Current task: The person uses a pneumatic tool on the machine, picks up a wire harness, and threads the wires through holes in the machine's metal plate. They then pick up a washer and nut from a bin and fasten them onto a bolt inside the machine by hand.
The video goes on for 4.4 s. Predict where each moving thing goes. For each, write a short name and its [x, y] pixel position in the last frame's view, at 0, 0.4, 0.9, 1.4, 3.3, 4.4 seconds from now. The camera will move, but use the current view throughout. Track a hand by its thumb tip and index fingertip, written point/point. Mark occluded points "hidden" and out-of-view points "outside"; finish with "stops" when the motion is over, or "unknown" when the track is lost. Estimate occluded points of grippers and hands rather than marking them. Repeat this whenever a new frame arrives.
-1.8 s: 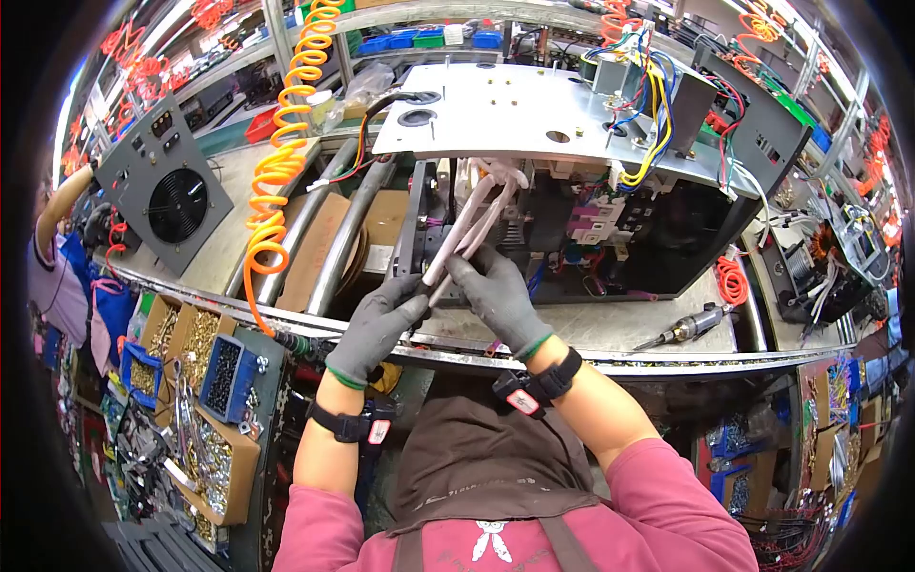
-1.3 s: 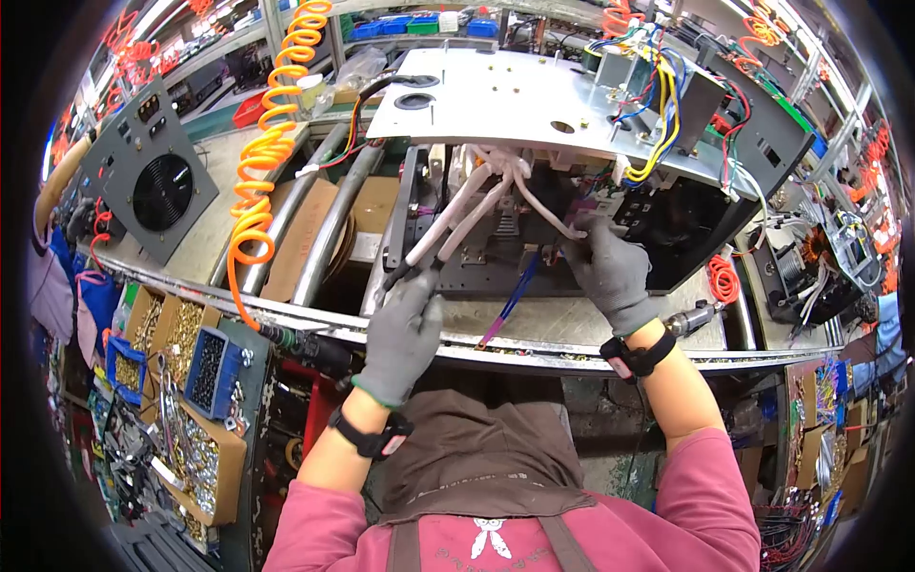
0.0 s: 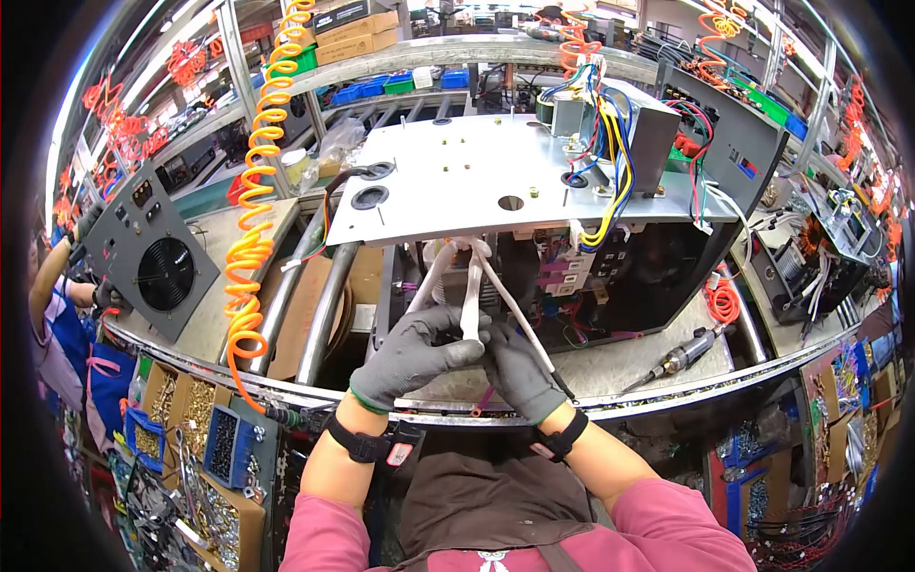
white sleeved flat cable: [472, 300] [474, 251] [457, 260] [466, 248] [508, 244] [498, 264]
white sleeved flat cable: [429, 283] [429, 283] [429, 283] [429, 283] [429, 283] [453, 296]
left hand: [474, 346]/[483, 324] [456, 281]/[454, 255] [454, 299]/[466, 271] [462, 285]/[478, 253] [492, 252]/[501, 230] [457, 352]/[463, 331]
right hand: [477, 350]/[476, 331] [469, 319]/[461, 298] [464, 304]/[473, 275] [467, 300]/[484, 274] [501, 293]/[510, 277] [458, 368]/[462, 361]

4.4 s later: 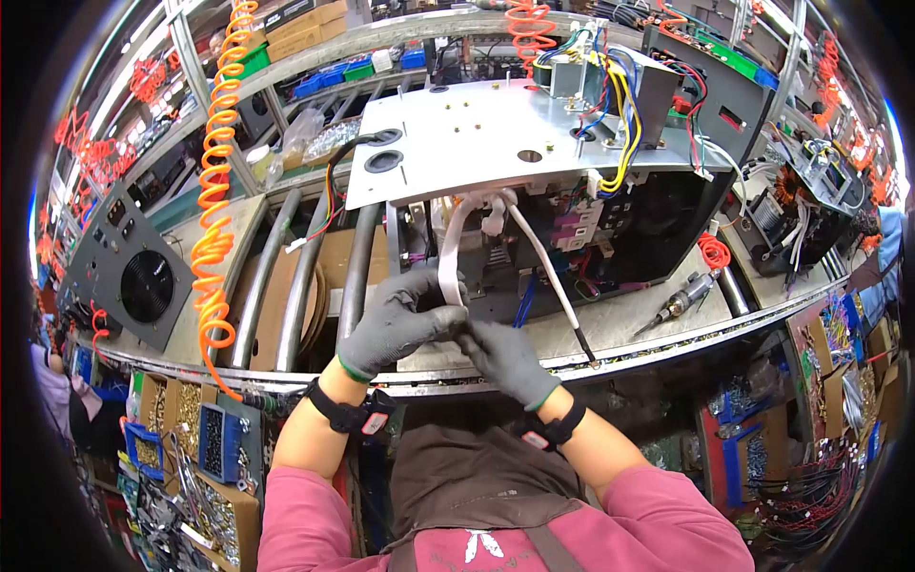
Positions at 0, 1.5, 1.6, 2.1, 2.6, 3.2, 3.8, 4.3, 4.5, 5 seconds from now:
white sleeved flat cable: [450, 257] [465, 210] [467, 214] [465, 218] [465, 223] [459, 215] [469, 208] hidden hidden hidden
left hand: [458, 317]/[461, 295] [481, 222]/[475, 217] [472, 225]/[473, 215] [478, 226]/[470, 218] [475, 248]/[468, 227] [456, 231]/[428, 192] [486, 209]/[474, 182] [452, 256]/[414, 215] [393, 370]/[370, 333] [252, 484]/[237, 471]
right hand: [458, 337]/[460, 330] [479, 239]/[464, 263] [477, 240]/[463, 261] [475, 269]/[504, 239] [489, 259]/[486, 254] [483, 258]/[475, 251] [487, 251]/[486, 234] [490, 259]/[493, 237] [487, 266]/[481, 257] [479, 283]/[477, 271]

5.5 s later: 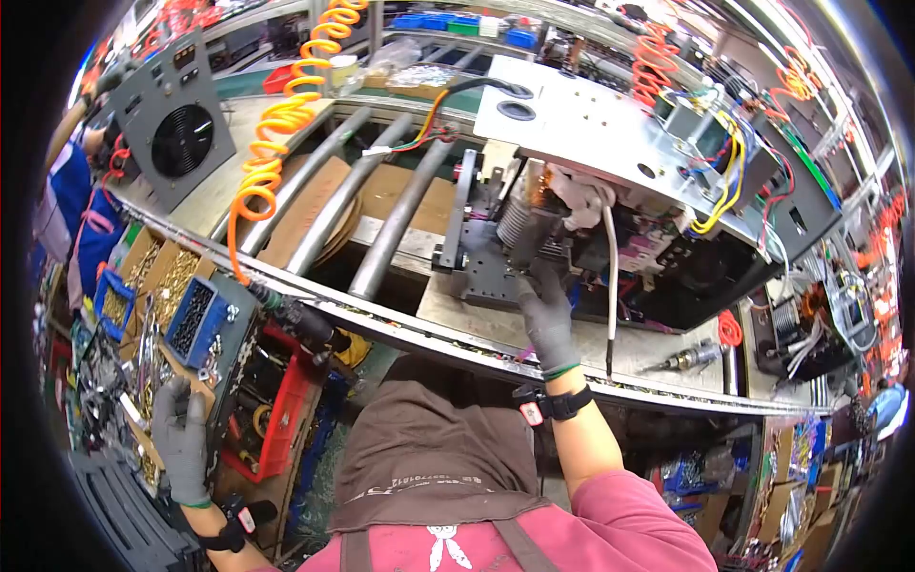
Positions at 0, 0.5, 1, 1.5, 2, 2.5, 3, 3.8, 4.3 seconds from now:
black and red wire harness: hidden hidden hidden hidden hidden hidden hidden [754, 568] [789, 544]
left hand: [194, 399]/[183, 380] [212, 384]/[200, 368] [97, 380]/[96, 378] [77, 388]/[77, 390] [121, 351]/[113, 338] [530, 360]/[549, 338] [544, 328]/[542, 285] [534, 327]/[531, 288] [674, 370]/[679, 343]
right hand: [521, 281]/[532, 262] [544, 322]/[545, 301] [562, 315]/[577, 292] [558, 318]/[577, 293] [557, 344]/[558, 326] [652, 487]/[661, 475] [732, 519]/[735, 515] [753, 562]/outside unknown

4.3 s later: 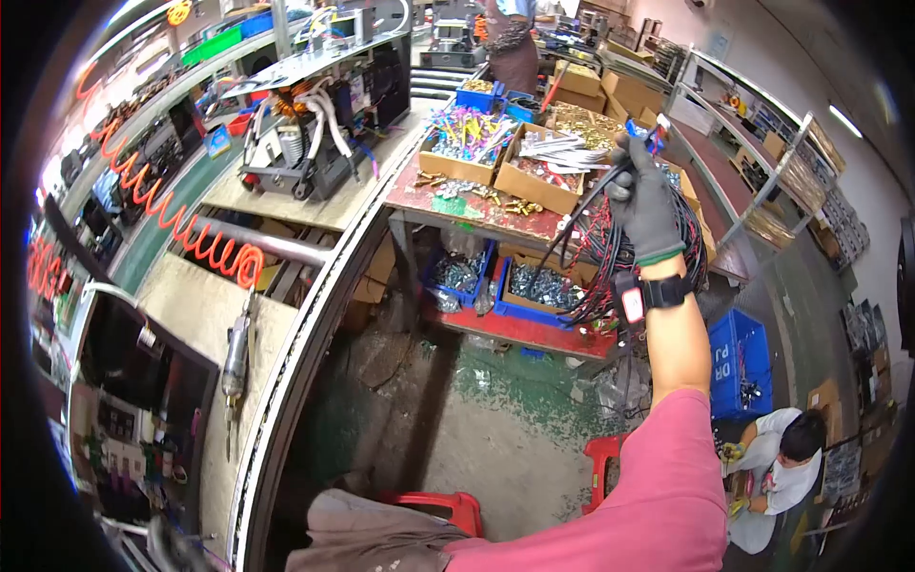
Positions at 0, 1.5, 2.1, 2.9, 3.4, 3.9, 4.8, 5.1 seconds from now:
black and red wire harness: [589, 200] [189, 546] outside hidden hidden hidden hidden hidden
left hand: [173, 536]/[154, 519] [228, 569]/[210, 540] outside/[195, 568] unknown
right hand: [636, 141]/[621, 141] [161, 543]/[148, 530] unknown

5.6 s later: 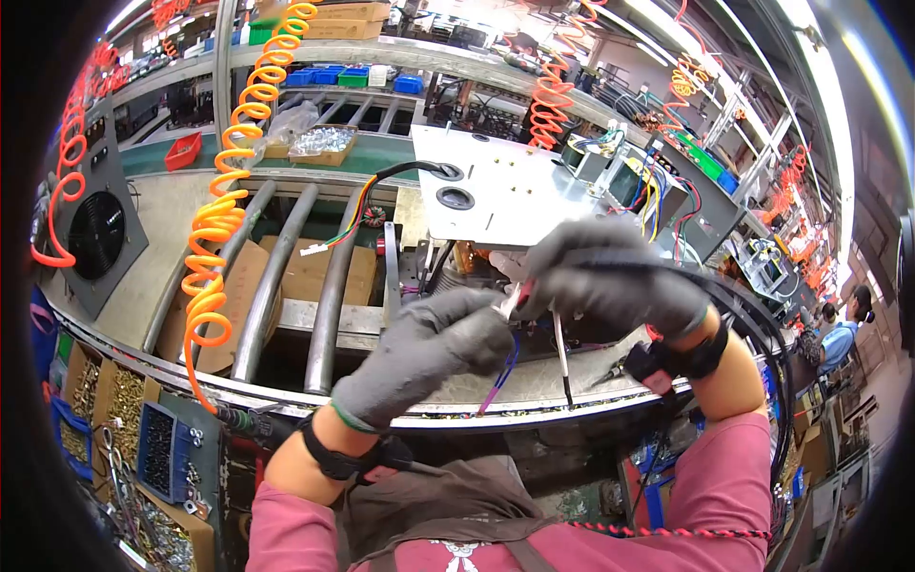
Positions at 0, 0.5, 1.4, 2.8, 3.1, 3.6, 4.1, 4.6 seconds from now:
black and red wire harness: [722, 290] [689, 164] [664, 150] [537, 226] [544, 124] [542, 126] [518, 133] [517, 134]
left hand: [494, 313]/[508, 309] [421, 190]/[422, 177] [443, 194]/[450, 200] [416, 342]/[423, 354] [418, 338]/[430, 339] [428, 334]/[439, 336] [422, 339]/[392, 315] [223, 474]/[209, 454]
right hand: [544, 288]/[531, 278] [500, 120]/[500, 123] [470, 118]/[486, 134] [545, 116]/[502, 140] [558, 239]/[534, 236] [459, 350]/[453, 332] [462, 335]/[452, 321] [466, 341]/[459, 327]

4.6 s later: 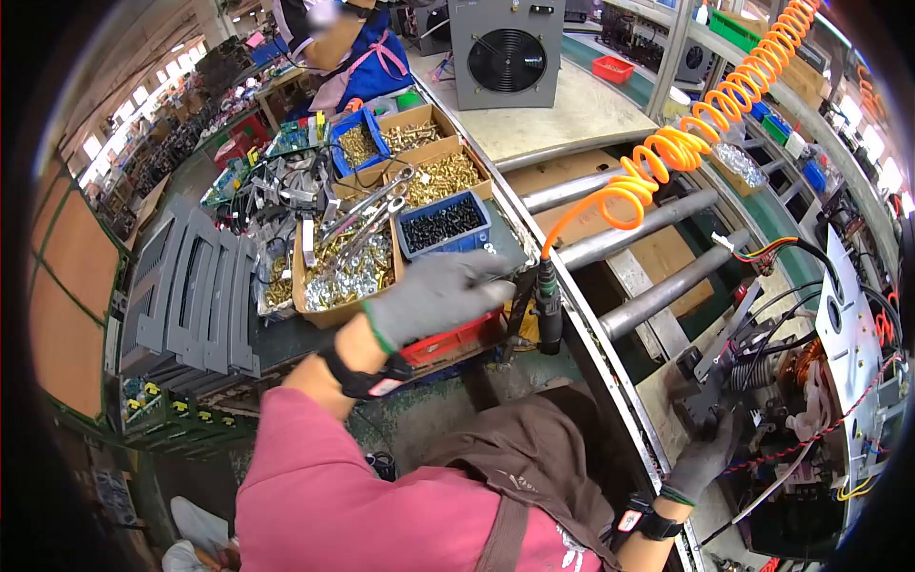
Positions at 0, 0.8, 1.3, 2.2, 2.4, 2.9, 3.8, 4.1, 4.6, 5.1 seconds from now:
black and red wire harness: [879, 307] [882, 312] [891, 323] [888, 318] [879, 307] [868, 294] [843, 272] [843, 268] [842, 239] [843, 233]
left hand: [507, 291]/[506, 269] [406, 148]/[410, 146] [381, 150]/[379, 146] [406, 143]/[403, 142] [407, 125]/[406, 118] [359, 233]/[374, 241] [367, 280]/[361, 267] [357, 271]/[348, 266] [351, 247]/[355, 254] [354, 283]/[355, 276]
right hand: [723, 421]/[728, 406] [732, 434]/[729, 429] [723, 426]/[721, 421] [704, 434]/[723, 426] [702, 443]/[728, 420] [711, 439]/[730, 416] [715, 427]/[725, 415] stops

